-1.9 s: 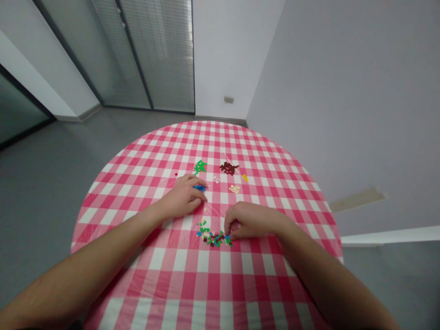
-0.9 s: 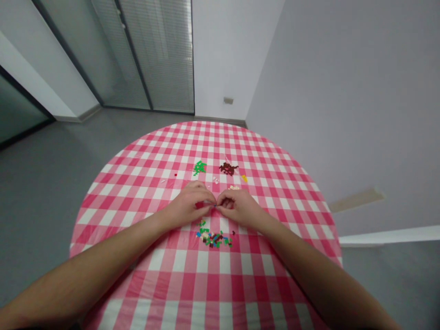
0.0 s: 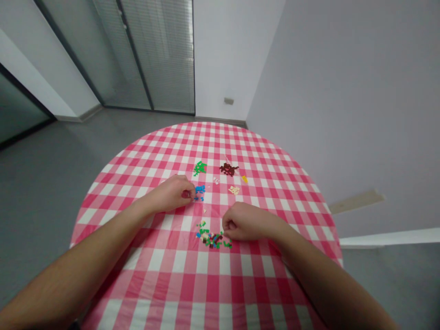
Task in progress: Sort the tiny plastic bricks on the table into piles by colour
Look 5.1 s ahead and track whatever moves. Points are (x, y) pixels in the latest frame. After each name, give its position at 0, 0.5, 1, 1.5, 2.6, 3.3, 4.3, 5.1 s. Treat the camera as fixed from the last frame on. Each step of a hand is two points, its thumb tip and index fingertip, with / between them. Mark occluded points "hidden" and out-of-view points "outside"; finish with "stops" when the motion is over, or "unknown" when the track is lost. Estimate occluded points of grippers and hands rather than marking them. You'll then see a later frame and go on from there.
tiny blue brick: (223, 231) (213, 206) (210, 203) (206, 204) (200, 198) hidden hidden hidden
tiny green brick: (204, 223) (204, 223) (204, 223) (204, 223) (205, 223) (210, 220) (216, 216) (216, 216)
left hand: (190, 198)/(192, 201) (190, 199)/(193, 202) (190, 201)/(193, 205) (202, 202)/(202, 208) (198, 198)/(201, 203) (210, 221)/(210, 225) (212, 216)/(213, 220) (213, 219)/(209, 222)
right hand: (231, 231)/(233, 237) (215, 207)/(215, 211) (213, 204)/(212, 206) (208, 204)/(207, 206) (208, 227)/(205, 230) (216, 221)/(212, 223) (222, 216)/(217, 218) (220, 216)/(216, 218)

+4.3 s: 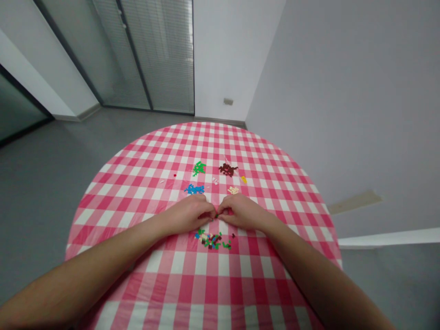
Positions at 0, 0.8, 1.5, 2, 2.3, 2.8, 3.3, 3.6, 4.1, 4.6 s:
tiny green brick: (215, 216) (215, 217) (200, 192) (190, 176) (190, 177) (195, 174) hidden hidden hidden hidden
tiny green brick: (218, 216) (217, 216) (219, 215) (218, 215) (218, 216) (218, 215) (217, 207) (216, 202) (214, 201) (190, 176)
left hand: (211, 217)/(212, 220) (212, 220)/(208, 223) (199, 190)/(196, 194) (188, 175)/(190, 175) (186, 178)/(190, 180) (189, 178)/(196, 174) (202, 188)/(205, 188) (215, 203)/(216, 204) (213, 200)/(215, 201) (189, 174)/(189, 175)
right hand: (221, 217)/(216, 219) (219, 217)/(215, 219) (222, 215)/(219, 218) (222, 215)/(219, 217) (222, 215)/(219, 217) (221, 215)/(219, 217) (221, 209)/(217, 211) (216, 204)/(214, 204) (214, 202)/(213, 202) (217, 198)/(214, 200)

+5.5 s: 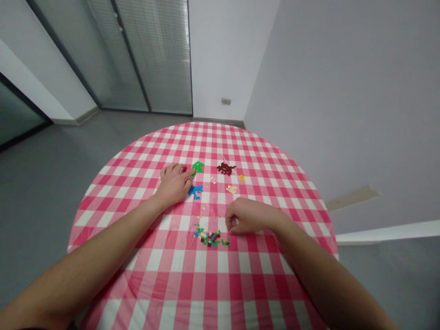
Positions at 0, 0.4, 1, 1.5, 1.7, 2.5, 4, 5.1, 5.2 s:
tiny dark brown brick: (230, 231) (233, 182) (232, 180) (232, 175) (230, 173) hidden hidden hidden hidden
tiny cream brick: (203, 208) (203, 208) (203, 208) (203, 208) (203, 208) (209, 206) (212, 201) (234, 194) (231, 192)
tiny yellow brick: (198, 217) (198, 217) (198, 217) (198, 217) (198, 217) (198, 217) hidden (208, 209) (209, 208)
left hand: (189, 178)/(194, 171) (190, 177)/(193, 173) (189, 178)/(193, 177) (194, 191)/(201, 195) (195, 198)/(203, 202) (202, 209)/(199, 211) (208, 200)/(210, 203) (207, 210)/(208, 214) (207, 207)/(209, 211)
right hand: (235, 230)/(231, 234) (234, 184)/(231, 187) (234, 182)/(233, 186) (239, 181)/(231, 178) (240, 181)/(230, 176) (213, 205)/(212, 205) (211, 203)/(209, 205) (236, 193)/(242, 201) (233, 192)/(236, 199)

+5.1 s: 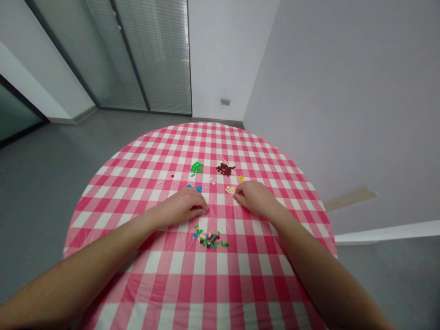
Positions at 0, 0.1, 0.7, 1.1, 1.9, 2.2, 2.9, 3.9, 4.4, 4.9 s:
tiny yellow brick: (207, 210) (208, 209) (209, 211) (216, 205) (248, 178) (248, 178) (246, 177) hidden hidden hidden
tiny green brick: (197, 226) (197, 226) (197, 226) (197, 226) (197, 226) (197, 226) (197, 226) (213, 209) (189, 173) (188, 175)
left hand: (206, 211)/(207, 215) (206, 208)/(209, 212) (212, 215)/(200, 207) (212, 210)/(204, 207) (207, 207)/(201, 207) (195, 211)/(193, 214) (200, 227)/(193, 235) (213, 210)/(213, 211) (191, 173)/(190, 176) (186, 175)/(189, 174)
right hand: (236, 193)/(241, 202) (232, 193)/(235, 200) (212, 211)/(207, 213) (221, 204)/(216, 206) (250, 179)/(247, 180) (250, 178)/(247, 178) (247, 176)/(246, 177) (224, 196)/(218, 198) (216, 205)/(212, 208) (215, 205)/(212, 207)

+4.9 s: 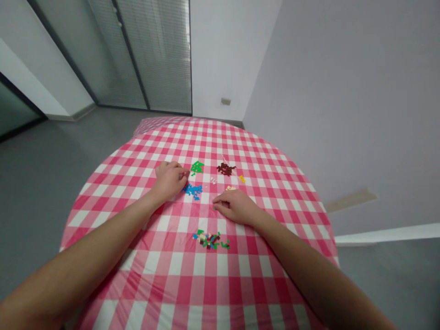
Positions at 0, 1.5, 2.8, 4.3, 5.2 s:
tiny green brick: hidden (214, 202) (194, 174) hidden hidden
tiny green brick: hidden hidden hidden (212, 205) (188, 176)
left hand: (186, 174)/(190, 173) (209, 201)/(213, 204) (188, 180)/(193, 180) (211, 203)/(211, 207) (187, 174)/(188, 177)
right hand: (216, 206)/(212, 207) (213, 204)/(224, 201) (216, 218)/(211, 216) (219, 210)/(212, 214) (222, 237)/(218, 240)

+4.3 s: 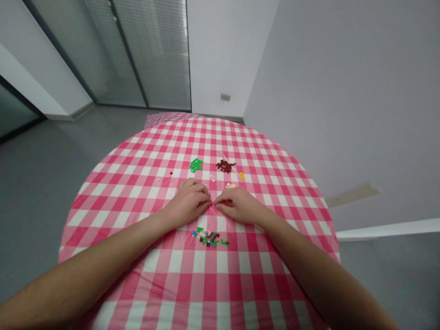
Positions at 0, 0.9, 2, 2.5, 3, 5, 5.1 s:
tiny green brick: (212, 203) (187, 174) (191, 173) (194, 171) hidden hidden hidden
tiny dark brown brick: hidden (217, 235) (236, 178) (233, 177) (229, 170) hidden hidden
left hand: (210, 201)/(210, 205) (186, 172)/(187, 175) (186, 179)/(191, 180) (187, 180)/(193, 181) (193, 193)/(199, 197) unknown
right hand: (218, 207)/(212, 212) (221, 235)/(218, 238) (236, 178)/(235, 181) (240, 180)/(233, 181) (238, 177)/(229, 170) (208, 230)/(206, 238) (208, 230)/(207, 238)

